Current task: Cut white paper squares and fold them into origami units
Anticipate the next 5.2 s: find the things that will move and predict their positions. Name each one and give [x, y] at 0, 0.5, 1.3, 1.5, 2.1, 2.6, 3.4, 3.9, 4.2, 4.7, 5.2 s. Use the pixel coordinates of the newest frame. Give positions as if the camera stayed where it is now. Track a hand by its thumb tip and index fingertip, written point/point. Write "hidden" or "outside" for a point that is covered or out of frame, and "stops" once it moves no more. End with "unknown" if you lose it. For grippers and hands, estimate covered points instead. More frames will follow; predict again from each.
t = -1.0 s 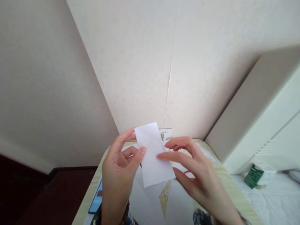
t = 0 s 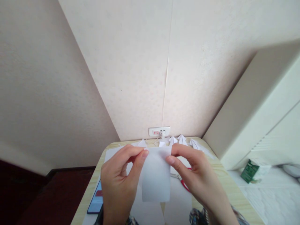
creased white folding paper: [156, 174] [162, 165] [151, 167] [139, 159] [180, 209] [180, 208] [178, 213] [181, 211] [181, 212] [173, 215] [176, 216]
red-handled scissors: [182, 180] [182, 180] [182, 180] [182, 180] [182, 180] [189, 186] [180, 191] [196, 186] [188, 190] [172, 188] [190, 175]
left hand: [142, 150]/[148, 161] [144, 152]/[148, 163] [134, 154]/[139, 162] [119, 149]/[127, 152] [176, 211]/[178, 194] outside/[176, 201] outside/[173, 204] outside/[172, 206] outside/[171, 207] [169, 224]/[167, 210] outside/[166, 208]
right hand: [165, 151]/[169, 169] [166, 149]/[170, 161] [166, 154]/[167, 163] [173, 147]/[172, 147] [177, 188]/[179, 198] [183, 178]/[182, 168] [171, 174]/[167, 169] [189, 170]/[183, 164] [184, 170]/[180, 171] [166, 174]/[161, 168] unknown

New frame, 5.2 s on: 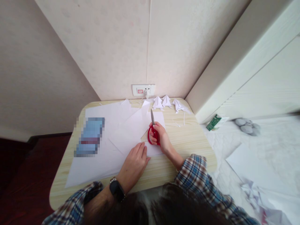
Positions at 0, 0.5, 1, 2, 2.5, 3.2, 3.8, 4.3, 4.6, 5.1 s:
creased white folding paper: [154, 151] [158, 147] [158, 144] [138, 99] [130, 93] [119, 90] [114, 88] [124, 93] [135, 109] [134, 108]
red-handled scissors: [166, 121] [180, 115] [169, 125] [156, 108] stops
flat white paper piece: [158, 120] [210, 130] [169, 117] stops
left hand: [148, 156]/[146, 148] [151, 147]/[153, 141] [151, 147]/[155, 142] [133, 96]/[136, 106] [120, 89]/[119, 77] [118, 86]/[105, 68] [117, 86]/[103, 68] [115, 88]/[107, 74] [120, 99]/[122, 89] [117, 92]/[123, 82]

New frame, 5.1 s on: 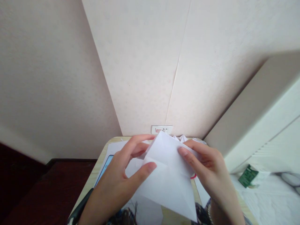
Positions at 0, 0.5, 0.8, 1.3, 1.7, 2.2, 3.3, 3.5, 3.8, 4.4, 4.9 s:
creased white folding paper: [166, 172] [168, 183] [170, 191] [165, 161] [171, 159] [176, 171] [166, 167] [168, 172] [170, 181] [172, 183] [168, 175]
left hand: [155, 159]/[156, 143] [143, 211]/[161, 163] [163, 192]/[173, 180] [158, 157]/[157, 156] [166, 173]/[159, 140] [170, 166]/[169, 164] [156, 145]/[154, 159] [155, 148]/[153, 167] [153, 152]/[159, 161] [159, 168]/[165, 147] [158, 159]/[167, 161]
right hand: [177, 147]/[176, 162] [168, 155]/[170, 166] [169, 156]/[168, 168] [183, 154]/[176, 153] [190, 144]/[185, 147] [197, 139]/[195, 150] [182, 147]/[181, 149] [184, 146]/[182, 146] [188, 152]/[190, 154] [201, 168]/[183, 168] [203, 155]/[189, 152]

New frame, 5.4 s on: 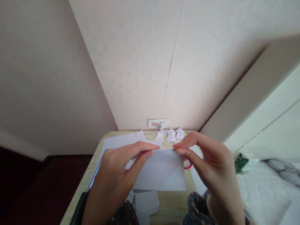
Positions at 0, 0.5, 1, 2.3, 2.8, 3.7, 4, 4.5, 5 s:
creased white folding paper: [162, 170] [158, 164] [160, 167] [169, 156] [148, 150] [154, 151] [163, 140] [164, 145] [163, 141]
left hand: [151, 148]/[160, 152] [150, 148]/[155, 149] [155, 154]/[159, 159] [152, 150]/[161, 139] [146, 143]/[136, 119] [151, 168]/[139, 124] [157, 193]/[158, 140] [151, 150]/[147, 138] [148, 148]/[153, 143]
right hand: [172, 146]/[177, 153] [172, 145]/[174, 153] [168, 152]/[172, 160] [201, 131]/[214, 117] [181, 143]/[170, 140] [174, 156]/[167, 162] [177, 141]/[175, 149] [178, 135]/[182, 124] [177, 141]/[177, 133]

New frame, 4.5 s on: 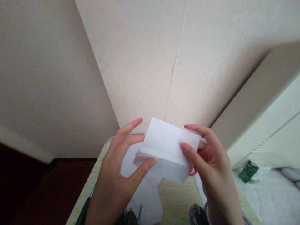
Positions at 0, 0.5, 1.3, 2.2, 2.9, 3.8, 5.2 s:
creased white folding paper: [166, 150] [166, 147] [166, 164] [166, 162] [156, 147] [153, 150] [148, 169]
left hand: [154, 155]/[150, 143] [151, 153]/[156, 148] [157, 159]/[154, 145] [144, 147]/[127, 116] [133, 140]/[141, 136] [138, 141]/[133, 124] [118, 130]/[126, 127]
right hand: [181, 141]/[185, 129] [180, 147]/[179, 139] [182, 142]/[178, 152] [185, 158]/[176, 167] [175, 144]/[176, 140] [175, 150]/[177, 156] [179, 155]/[167, 167]

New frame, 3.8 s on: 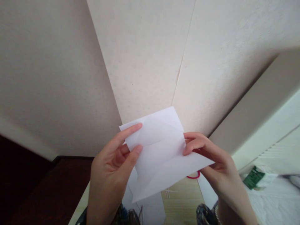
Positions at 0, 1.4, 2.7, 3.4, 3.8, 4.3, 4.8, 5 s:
creased white folding paper: [159, 152] [155, 170] [167, 178] [154, 148] [146, 153] [161, 151] [170, 151] [169, 152]
left hand: [145, 142]/[139, 126] [125, 131]/[133, 128] unknown
right hand: [181, 153]/[183, 158] [184, 157]/[174, 169] [186, 149]/[181, 144] [190, 148]/[172, 149] [180, 148]/[168, 148] [174, 148]/[175, 150] [192, 153]/[182, 162] [191, 152]/[182, 161]

